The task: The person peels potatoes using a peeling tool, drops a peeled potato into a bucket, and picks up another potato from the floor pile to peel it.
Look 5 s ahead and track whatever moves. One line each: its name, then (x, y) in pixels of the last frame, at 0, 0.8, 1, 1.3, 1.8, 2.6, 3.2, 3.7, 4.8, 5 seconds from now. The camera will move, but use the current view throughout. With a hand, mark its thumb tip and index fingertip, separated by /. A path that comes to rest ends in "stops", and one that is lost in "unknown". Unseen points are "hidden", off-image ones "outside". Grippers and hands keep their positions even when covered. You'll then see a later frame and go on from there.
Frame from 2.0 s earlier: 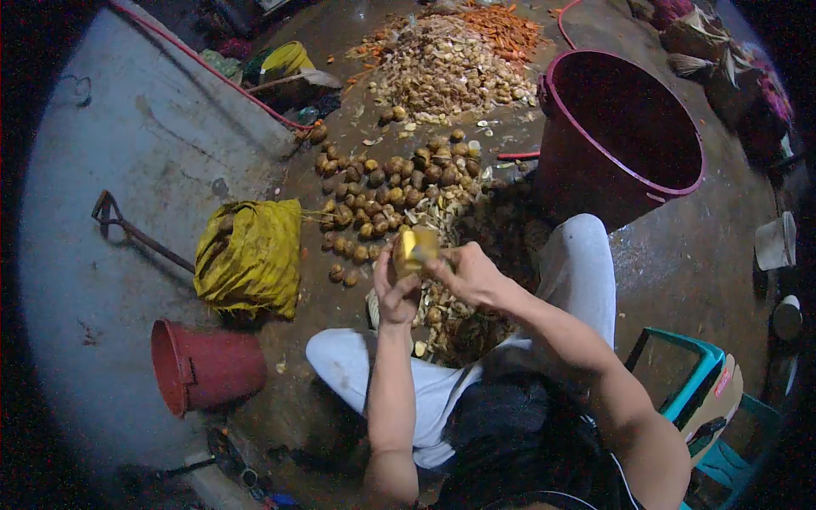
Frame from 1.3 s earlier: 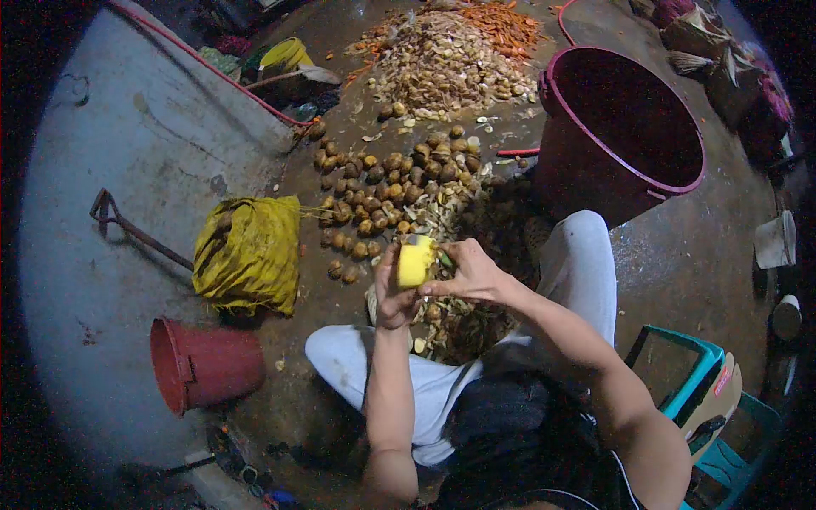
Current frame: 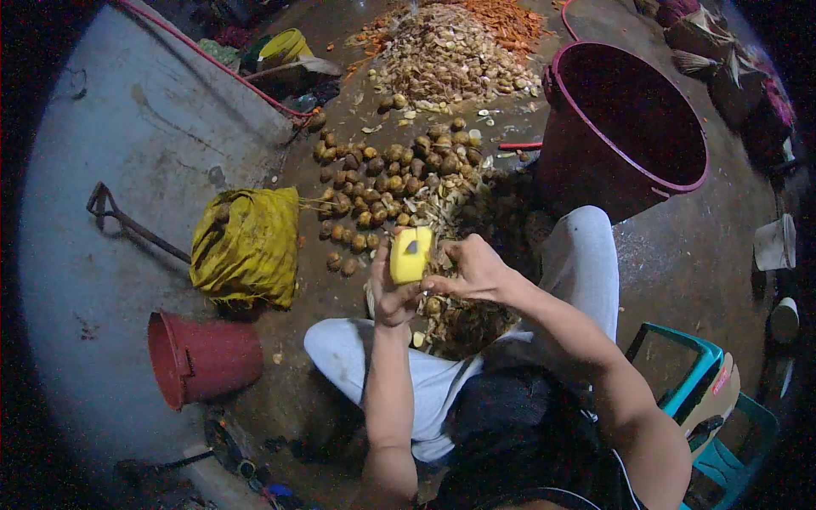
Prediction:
large oblong potato: (411, 255) (406, 248) (419, 260) (418, 260) (415, 253) (414, 256) (420, 262) (423, 265) (426, 270) (421, 264)
green-handled knife: (430, 251) (434, 225) (436, 231) (432, 237) (433, 237) (436, 262) (436, 235) (435, 247) (430, 235) (436, 252)
left hand: (421, 287)/(404, 230) (405, 266)/(386, 222) (421, 291)/(413, 231) (422, 290)/(414, 232) (416, 278)/(398, 229) (424, 290)/(404, 232) (417, 290)/(408, 231) (426, 296)/(416, 234) (426, 303)/(423, 237) (411, 292)/(413, 232)
right hand: (425, 287)/(450, 266) (430, 256)/(460, 257) (432, 292)/(442, 250) (428, 294)/(447, 257) (422, 280)/(439, 254) (428, 289)/(447, 263) (431, 296)/(451, 255) (430, 305)/(449, 263) (434, 308)/(442, 257) (427, 303)/(440, 262)

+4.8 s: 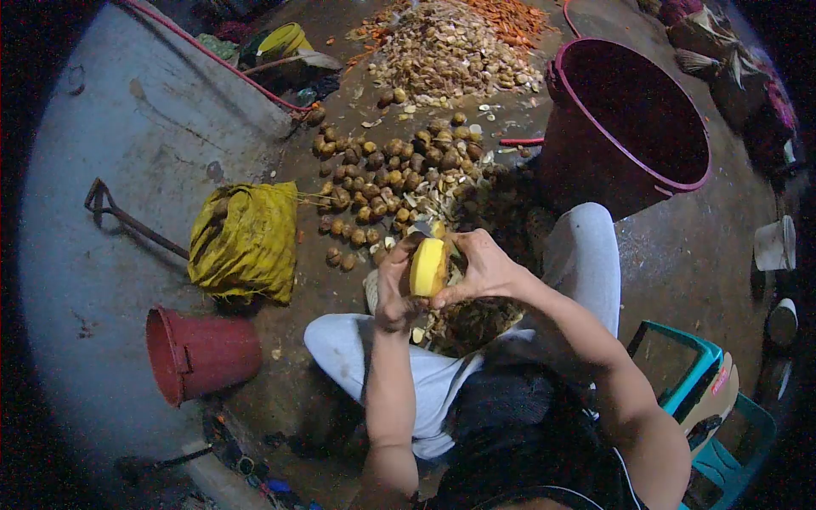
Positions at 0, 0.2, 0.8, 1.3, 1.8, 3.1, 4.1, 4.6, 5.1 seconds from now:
large oblong potato: (428, 266) (424, 261) (425, 262) (421, 266) (412, 252) (417, 250) (419, 241) (404, 245) (390, 247)
green-handled knife: (432, 231) (438, 248) (437, 230) (434, 242) (434, 270) (433, 259) (465, 224) (461, 228) (451, 218)
left hand: (429, 300)/(425, 233) (413, 289)/(415, 228) (424, 294)/(418, 230) (426, 301)/(413, 233) (418, 283)/(402, 225) (422, 285)/(405, 228) (411, 260)/(401, 243) (408, 262)/(395, 234) (398, 272)/(375, 237)
right hand: (435, 305)/(444, 253) (429, 300)/(442, 258) (435, 299)/(451, 247) (432, 305)/(454, 265) (425, 290)/(447, 262) (430, 275)/(453, 265) (456, 226)/(467, 245) (464, 230)/(453, 224) (453, 215)/(463, 211)

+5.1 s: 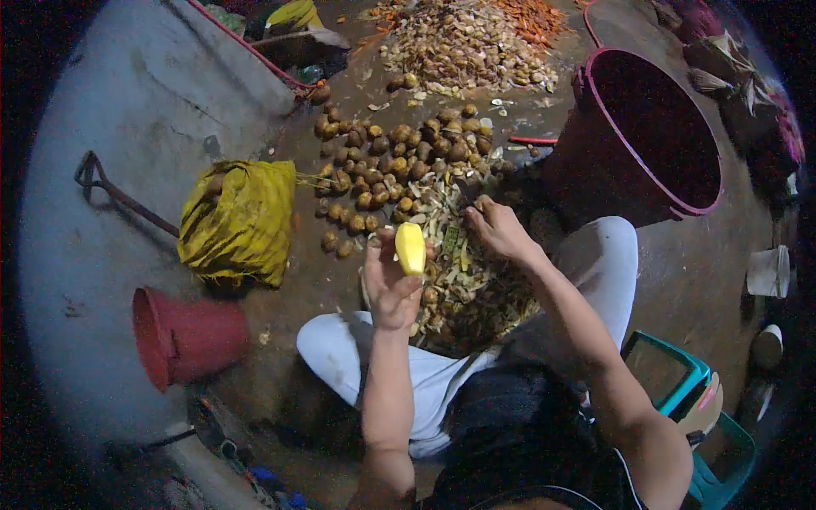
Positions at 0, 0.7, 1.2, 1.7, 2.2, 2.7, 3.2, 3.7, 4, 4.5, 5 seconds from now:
large oblong potato: (411, 249) (371, 231) (410, 206) (432, 216) (452, 249) (443, 265) (450, 258) (453, 257) (449, 257) (442, 263) (457, 264)
green-handled knife: (467, 217) hidden hidden hidden (514, 177) (537, 151) (528, 163) (518, 180) (514, 182) (534, 155) (522, 169)
Y-shaped vegetable peeler: hidden hidden hidden hidden (472, 228) (496, 189) (490, 200) (474, 232) (470, 235) (490, 193) (478, 227)
left hand: (419, 277)/(394, 236) (366, 246)/(358, 216) (392, 213)/(405, 193) (415, 233)/(421, 201) (457, 279)/(444, 224) (438, 285)/(441, 236) (444, 287)/(439, 226) (449, 291)/(448, 229) (437, 285)/(441, 233) (435, 289)/(437, 234) (446, 299)/(446, 231)
right hand: (470, 214)/(479, 210) (461, 241)/(460, 229) (466, 239)/(463, 240) (474, 186)/(483, 172) (482, 228)/(487, 194) (496, 202)/(504, 167) (496, 204)/(512, 166) (482, 242)/(488, 187) (480, 248)/(486, 192) (499, 201)/(509, 163) (490, 233)/(497, 182)

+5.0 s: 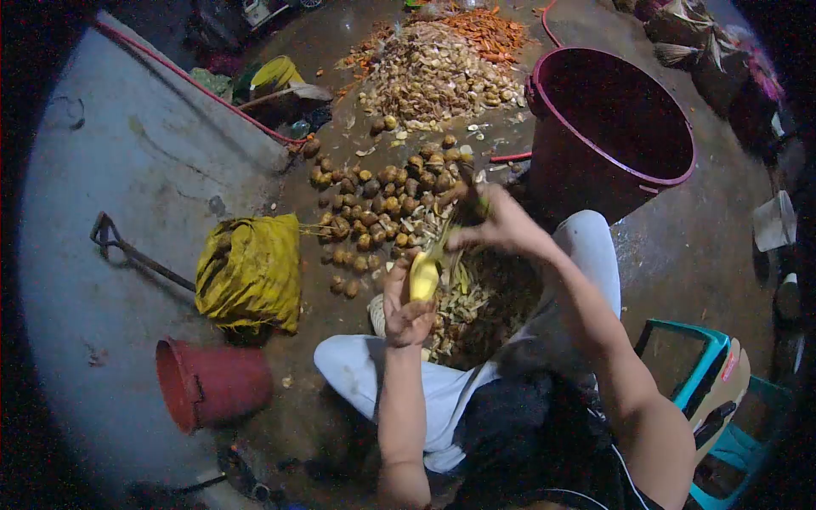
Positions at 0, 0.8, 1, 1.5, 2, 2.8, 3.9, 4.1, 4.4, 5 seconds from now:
large oblong potato: (423, 277) (414, 281) (414, 275) (412, 275) (425, 275) (448, 281) (404, 270) (401, 267) (395, 250) (544, 97)
green-handled knife: (469, 185) (475, 178) (465, 200) (484, 167) (481, 185) (477, 182) (443, 241) (446, 238) (468, 230) (495, 248)
Y-shaped vegetable peeler: (440, 242) (443, 229) (430, 259) (447, 215) (441, 243) (455, 244) hidden hidden hidden hidden
left hand: (416, 307)/(412, 251) (410, 308)/(403, 254) (406, 307)/(406, 252) (395, 308)/(400, 255) (418, 288)/(410, 263) (445, 297)/(435, 270) (407, 289)/(389, 268) (401, 285)/(386, 264) (393, 262)/(387, 251) (548, 101)/(544, 84)
right hand: (450, 246)/(451, 201) (456, 226)/(455, 188) (443, 263)/(437, 212) (458, 215)/(460, 174) (454, 233)/(449, 189) (459, 236)/(454, 200) (451, 259)/(439, 232) (453, 260)/(449, 232) (489, 245)/(491, 237) (508, 259)/(509, 257)

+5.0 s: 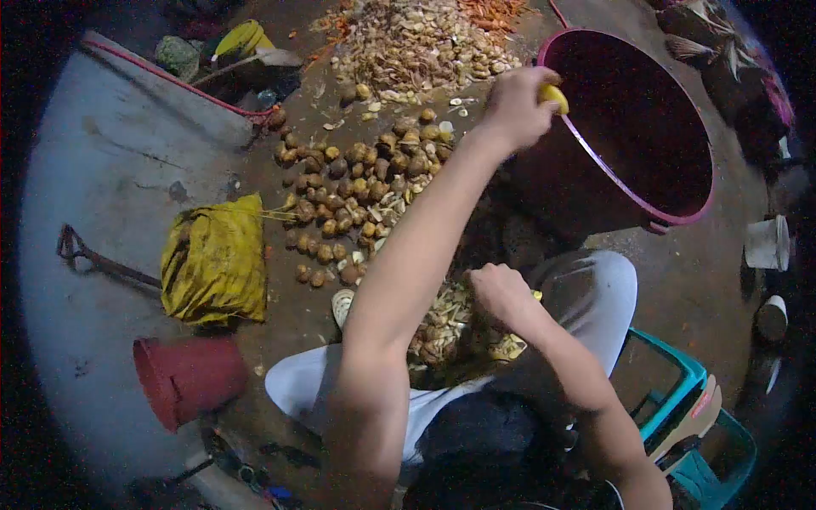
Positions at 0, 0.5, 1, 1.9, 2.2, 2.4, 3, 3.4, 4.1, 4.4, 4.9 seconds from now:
green-handled knife: (467, 277) (481, 274) (489, 269) (498, 275) (500, 272) (499, 274) (506, 278) (505, 275) (472, 274) (439, 306) (436, 262)
small round potato: hidden hidden hidden hidden hidden hidden hidden (430, 273) (403, 271) (404, 308) (383, 319)
left hand: (558, 105)/(556, 80) (576, 117)/(580, 104) (435, 229)/(420, 210) (443, 254)/(430, 234) (467, 275)/(455, 252) (466, 295)/(454, 277) (437, 277)/(431, 270) (438, 274)/(431, 266) (412, 289)/(398, 253) (417, 324)/(402, 293) (390, 330)/(372, 305)
right hand: (482, 292)/(483, 288) (511, 275)/(499, 264) (518, 271)/(503, 255) (527, 276)/(506, 255) (528, 275)/(507, 254) (528, 279)/(506, 256) (534, 283)/(513, 261) (534, 278)/(512, 257) (505, 278)/(482, 259) (468, 309)/(446, 288) (466, 274)/(458, 256)

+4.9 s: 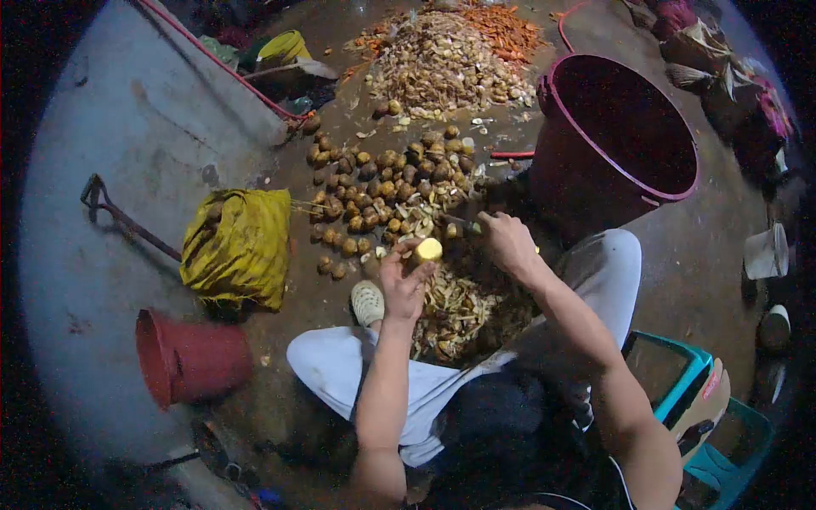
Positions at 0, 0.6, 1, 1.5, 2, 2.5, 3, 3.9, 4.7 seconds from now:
green-handled knife: (468, 224) (495, 233) (493, 231) (482, 237) (497, 243) (490, 229) (495, 236) (485, 232) (470, 222)
small round potato: (427, 252) (444, 281) hidden hidden hidden hidden hidden hidden hidden
small potato piece: hidden hidden hidden hidden (435, 257) (464, 246) hidden hidden hidden
brown potato: hidden hidden hidden hidden hidden hidden (431, 243) (449, 225) (418, 239)
left hand: (433, 262)/(419, 241) (446, 284)/(446, 271) (416, 253)/(414, 253) (426, 252)/(416, 236) (438, 256)/(425, 248) (460, 245)/(459, 233) (437, 247)/(432, 238) (441, 227)/(440, 223) (428, 249)/(403, 226)
right hand: (492, 235)/(486, 220) (509, 252)/(503, 227) (507, 235)/(494, 220) (494, 241)/(484, 223) (520, 246)/(499, 227) (519, 233)/(501, 215) (515, 242)/(506, 223) (508, 236)/(497, 219) (484, 226)/(477, 221)

